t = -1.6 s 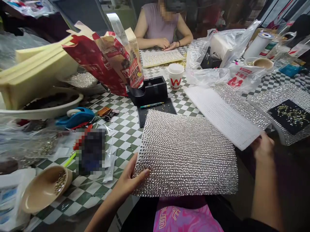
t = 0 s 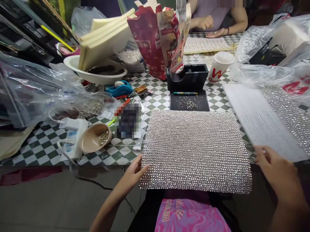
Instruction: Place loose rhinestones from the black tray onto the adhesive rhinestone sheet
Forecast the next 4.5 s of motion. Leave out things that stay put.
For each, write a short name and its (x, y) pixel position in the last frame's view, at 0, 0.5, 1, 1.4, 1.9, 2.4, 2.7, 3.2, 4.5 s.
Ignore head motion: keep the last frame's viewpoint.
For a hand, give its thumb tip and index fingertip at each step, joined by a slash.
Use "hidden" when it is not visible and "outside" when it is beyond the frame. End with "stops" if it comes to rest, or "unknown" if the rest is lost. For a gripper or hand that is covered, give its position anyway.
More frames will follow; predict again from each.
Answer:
green rhinestone picker pen: (186, 93) (186, 93) (183, 93) (188, 89) (211, 102) (217, 99) (218, 99) (229, 106) (240, 162)
black grooved rhinestone tray: (189, 101) (189, 101) (189, 101) (189, 101) (188, 101) (189, 100) (190, 100) (192, 103) (192, 116)
left hand: (151, 162)/(152, 152) (135, 127)/(141, 129) (164, 95)/(170, 95) (165, 98)/(169, 96) (169, 102)/(170, 96) (169, 100)/(168, 96) (170, 101)/(168, 94) (169, 103)/(167, 96) (157, 146)/(160, 142)
right hand: (254, 149)/(252, 153) (226, 102)/(222, 102) (187, 93)/(185, 94) (191, 91)/(191, 88) (205, 103)/(207, 102) (208, 98)/(209, 98) (209, 97)/(211, 98) (219, 102)/(221, 105) (229, 157)/(230, 155)

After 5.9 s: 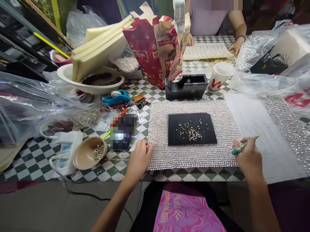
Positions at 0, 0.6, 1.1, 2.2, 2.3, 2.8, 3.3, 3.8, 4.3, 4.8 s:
green rhinestone picker pen: (245, 145) (199, 110) (191, 109) (225, 128) (225, 128) (219, 134) (217, 141) (223, 156) (228, 142) (224, 139)
black grooved rhinestone tray: (192, 129) (192, 129) (192, 129) (192, 129) (192, 129) (191, 129) (191, 133) (188, 144) stops
left hand: (153, 144)/(149, 149) (168, 109)/(178, 105) (167, 109)/(178, 108) (176, 111)/(183, 110) (174, 110)/(181, 108) (171, 138)/(169, 127) (170, 142)/(170, 132) (158, 149)/(161, 140) (141, 127)/(141, 123) (141, 119)/(139, 113)
right hand: (233, 142)/(240, 142) (195, 114)/(194, 114) (188, 112)/(187, 113) (220, 130)/(216, 125) (219, 130)/(216, 126) (213, 133)/(211, 131) (209, 140)/(212, 140) (216, 152)/(217, 150) (225, 139)/(225, 132) (228, 142)/(221, 128)

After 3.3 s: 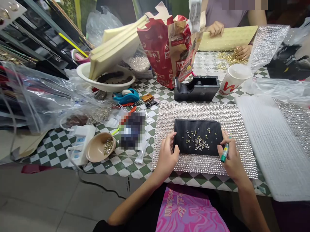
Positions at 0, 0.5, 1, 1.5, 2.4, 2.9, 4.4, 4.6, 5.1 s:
green rhinestone picker pen: (226, 149) (233, 165) (239, 151) (235, 147) (229, 144) stops
black grooved rhinestone tray: (198, 137) (195, 148) stops
small clear plastic glue cone: hidden hidden hidden hidden (160, 128) (197, 145) (196, 146) (195, 146) (194, 144)
left hand: (176, 144)/(176, 133) (164, 150)/(167, 141) (148, 127)/(149, 123) (149, 118)/(147, 112) (164, 128)/(163, 129) (201, 155)/(194, 155) (196, 160)/(193, 157) (194, 159)/(190, 152) (192, 151)/(190, 150)
right hand: (217, 146)/(220, 146) (224, 160)/(225, 158) (234, 146)/(235, 139) (237, 149)/(231, 134) (234, 146)/(232, 136) (196, 159)/(199, 168) (200, 158)/(204, 157) (195, 154)/(197, 149) (194, 153)/(198, 147)

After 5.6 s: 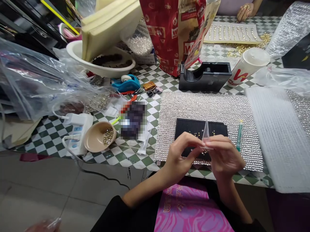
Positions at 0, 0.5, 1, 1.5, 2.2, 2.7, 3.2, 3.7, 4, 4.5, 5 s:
small clear plastic glue cone: (206, 134) (207, 138) (205, 136) (211, 140) (206, 142) (224, 127) (177, 86) (169, 85) stops
left hand: (203, 151)/(204, 148) (205, 149)/(202, 142) (203, 153)/(203, 146) (206, 159)/(209, 153) (204, 149)/(203, 144) (210, 149)/(213, 145) (219, 195)/(217, 192) (212, 190)/(210, 179) (213, 189)/(208, 183) (219, 183)/(213, 178) (214, 183)/(211, 180)
right hand: (208, 145)/(207, 145) (207, 147)/(213, 145) (206, 148)/(208, 148) (211, 151)/(211, 152) (205, 148)/(208, 143) (221, 127)/(221, 125) (171, 84)/(175, 86) (165, 86)/(168, 88) (164, 84)/(168, 85) (164, 85)/(169, 88) (164, 87)/(168, 88)

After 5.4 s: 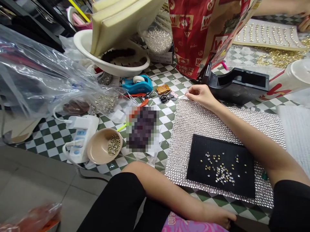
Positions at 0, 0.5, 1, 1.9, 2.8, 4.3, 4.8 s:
left hand: (224, 213)/(219, 201) (221, 217)/(213, 205) (225, 213)/(221, 213) (217, 203)/(224, 224) (226, 216)/(220, 228) (218, 207)/(227, 221) (219, 204)/(225, 223)

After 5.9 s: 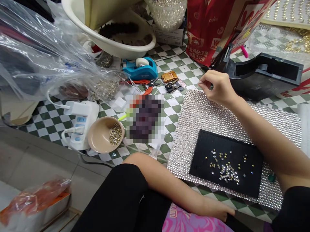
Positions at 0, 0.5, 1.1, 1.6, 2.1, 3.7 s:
left hand: (224, 209)/(214, 220) (217, 199)/(221, 214) (213, 201)/(219, 209) (218, 206)/(222, 214) (211, 195)/(216, 201) (221, 204)/(223, 205)
right hand: (198, 84)/(201, 88) (201, 84)/(204, 88) (199, 85)/(201, 89) (200, 85)/(203, 89) (206, 84)/(206, 89) (196, 86)/(195, 87)

